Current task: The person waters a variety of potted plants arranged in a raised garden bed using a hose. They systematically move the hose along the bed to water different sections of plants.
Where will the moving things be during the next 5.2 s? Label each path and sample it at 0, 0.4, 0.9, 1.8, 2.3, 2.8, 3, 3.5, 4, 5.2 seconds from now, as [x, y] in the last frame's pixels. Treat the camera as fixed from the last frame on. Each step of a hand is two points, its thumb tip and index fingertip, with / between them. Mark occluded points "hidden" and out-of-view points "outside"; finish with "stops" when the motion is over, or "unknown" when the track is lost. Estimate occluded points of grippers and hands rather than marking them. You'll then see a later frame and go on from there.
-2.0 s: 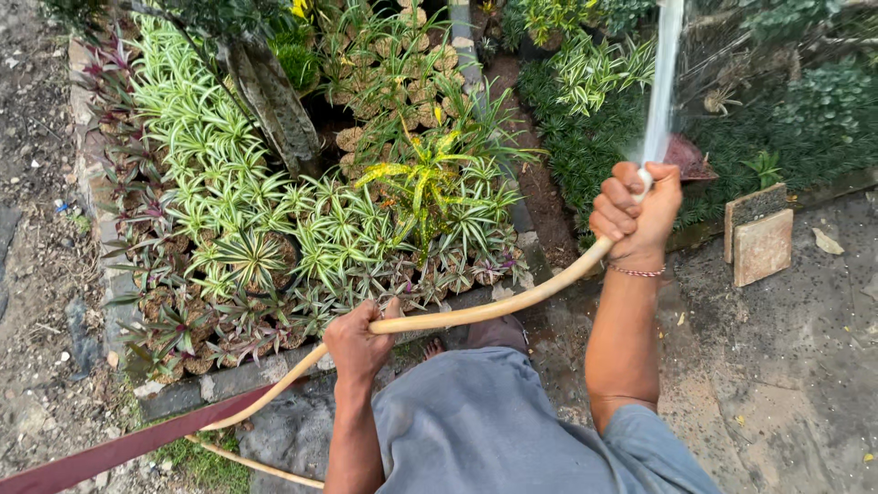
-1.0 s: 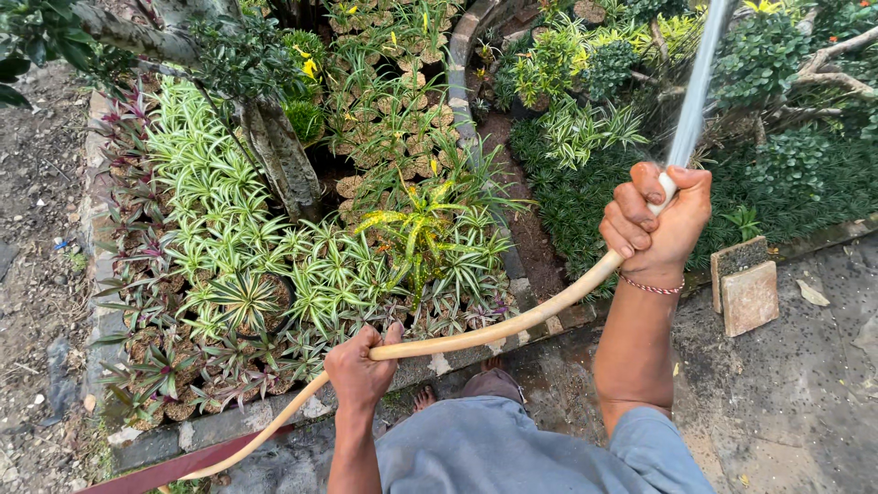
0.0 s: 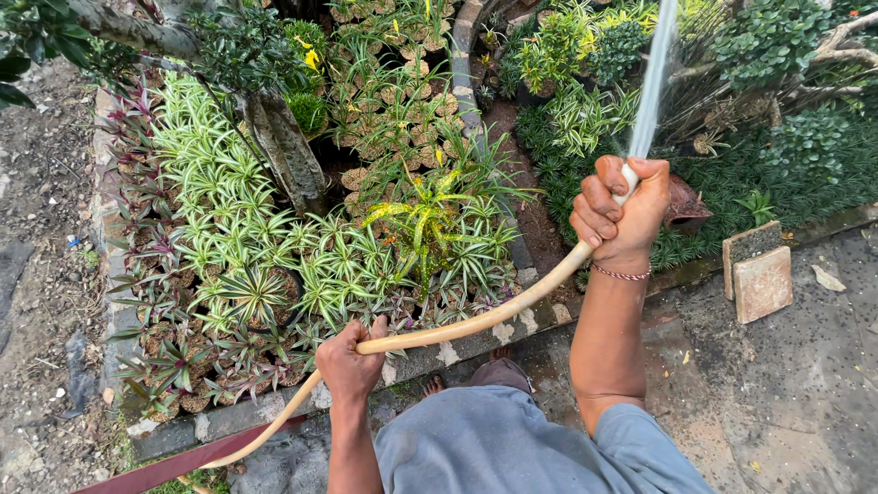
tan garden hose: [453, 331] [449, 332] [451, 335] [451, 341] [445, 342] [439, 342] [441, 345] [435, 345] [419, 353] [395, 359]
left hand: [382, 326]/[367, 361] [379, 328]/[365, 363] [379, 332]/[364, 367] [382, 335]/[368, 370] [378, 338]/[363, 372] [371, 340]/[358, 376] [372, 342]/[360, 378] [370, 345]/[357, 379] [357, 354]/[346, 389] [323, 368]/[318, 406]
right hand: [639, 169]/[628, 198] [631, 167]/[621, 195] [627, 175]/[616, 202] [618, 179]/[609, 205] [608, 179]/[602, 203] [579, 180]/[575, 203] [590, 182]/[586, 206] [562, 192]/[564, 212] [526, 201]/[526, 219] [488, 215]/[487, 235]

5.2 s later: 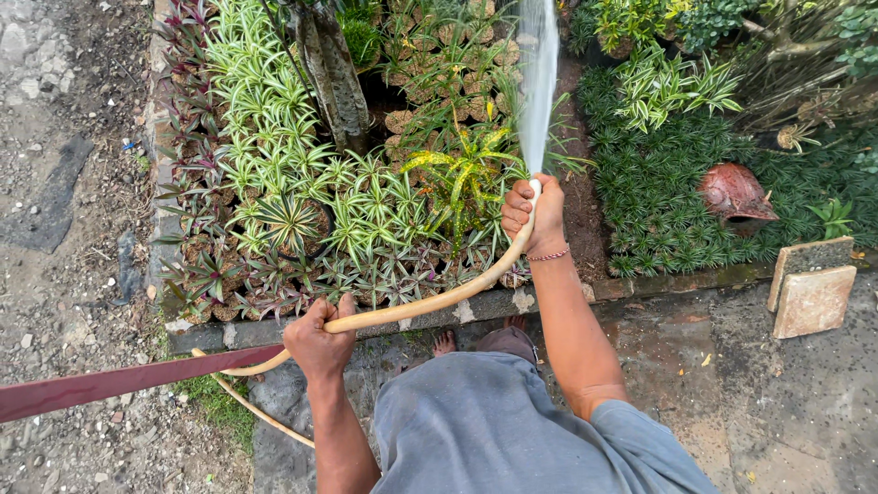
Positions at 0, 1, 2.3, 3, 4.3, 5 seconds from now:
tan garden hose: [416, 307] [414, 326] [401, 345] [523, 400] outside outside
left hand: [346, 303]/[336, 337] [341, 318]/[336, 353] [330, 331]/[324, 369] [468, 382]/[458, 421] outside outside
right hand: [536, 176]/[532, 198] [538, 169]/[538, 195] [500, 195]/[505, 215] [636, 287]/[633, 302] [637, 417]/[643, 432] [725, 404]/[731, 423]

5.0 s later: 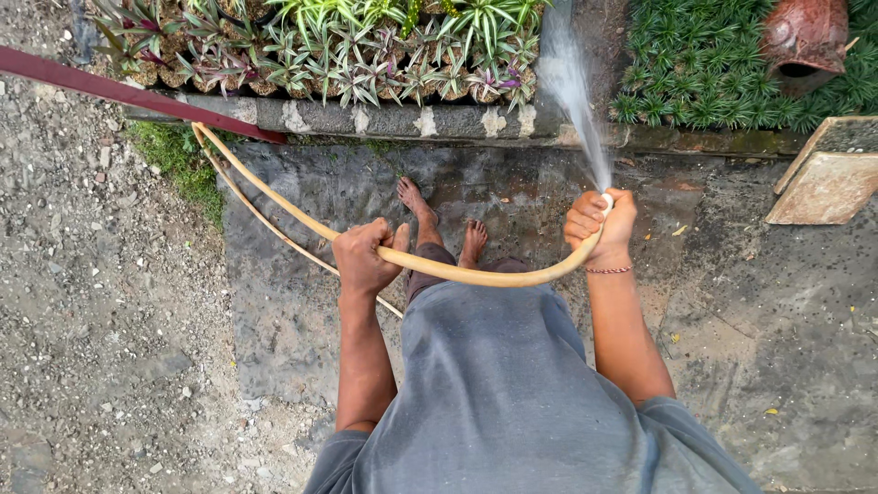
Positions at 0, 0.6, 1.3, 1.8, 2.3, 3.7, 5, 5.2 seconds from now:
tan garden hose: [453, 273] [438, 282] [381, 316] [437, 291] [427, 286] [380, 324] [422, 276] [431, 279]
left hand: [405, 233]/[387, 261] [380, 236]/[365, 270] [320, 267]/[312, 309] [381, 240]/[365, 274] [371, 242]/[355, 278] [316, 270]/[309, 313] [361, 227]/[348, 266] [367, 231]/[353, 269]
right hand: [611, 192]/[607, 211] [610, 133]/[604, 159] [482, 176]/[487, 195] [609, 181]/[601, 200] [584, 171]/[578, 190] [491, 185]/[494, 204] [577, 160]/[573, 178] [590, 164]/[584, 181]

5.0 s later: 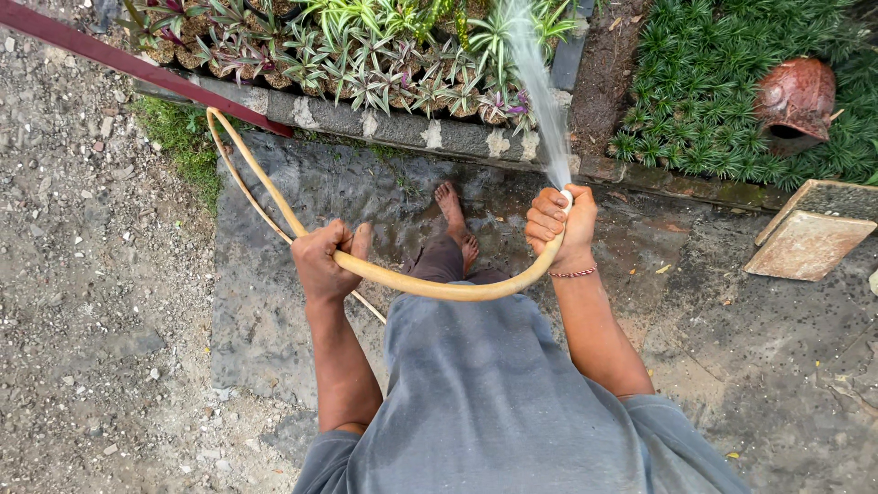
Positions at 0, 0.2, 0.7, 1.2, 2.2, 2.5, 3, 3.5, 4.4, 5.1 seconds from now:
tan garden hose: [414, 285] [422, 289] [391, 324] [380, 348] [320, 400] [297, 415] [280, 437] [294, 415] [363, 362] [405, 355]
left hand: [363, 233]/[346, 268] [368, 237]/[350, 271] [340, 271]/[323, 303] [329, 306]/[310, 336] [269, 346]/[254, 381] [240, 363]/[230, 400] [220, 385]/[217, 422] [236, 373]/[230, 410] [316, 326]/[298, 356] [363, 315]/[338, 342]
right hand: [573, 195]/[567, 211] [584, 200]/[577, 215] [546, 224]/[540, 242] [539, 266]/[531, 281] [451, 265]/[449, 284] [405, 266]/[408, 285] [355, 270]/[364, 288] [383, 264]/[389, 279] [495, 279]/[491, 293] [561, 300]/[553, 313]

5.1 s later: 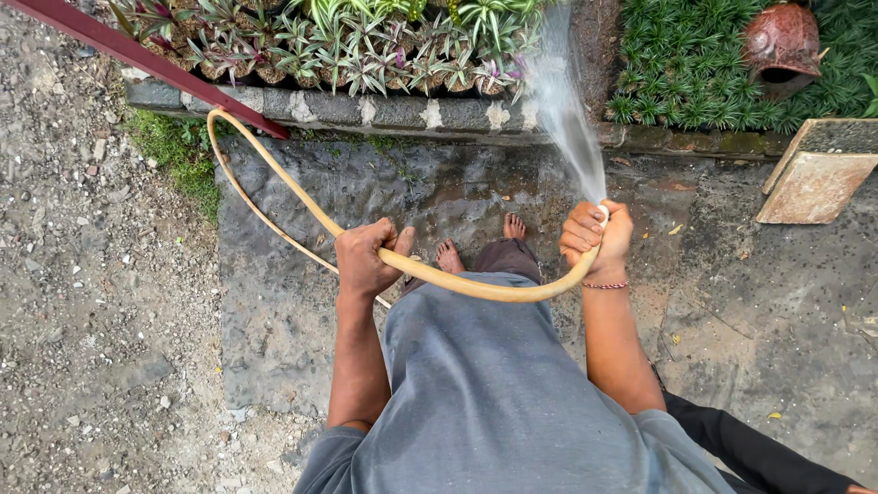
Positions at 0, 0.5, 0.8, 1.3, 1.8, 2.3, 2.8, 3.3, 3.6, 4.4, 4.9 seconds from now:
tan garden hose: [456, 283] [455, 293] [449, 295] [443, 296] [434, 303] [436, 305] [479, 294] [614, 262] [712, 250] [723, 219] [722, 218]
left hand: [409, 236]/[387, 266] [403, 235]/[381, 265] [393, 238]/[373, 270] [387, 245]/[368, 277] [377, 246]/[358, 279] [374, 251]/[359, 285] [419, 247]/[401, 280] [541, 209]/[515, 238] [632, 195]/[603, 224] [653, 168]/[634, 198] [644, 175]/[628, 208]
right hand: [610, 209]/[604, 223] [646, 171]/[634, 195] [638, 158]/[625, 184] [625, 145]/[616, 171] [603, 132]/[597, 162] [599, 114]/[591, 147] [663, 124]/[650, 152] outside/[866, 129] outside outside outside

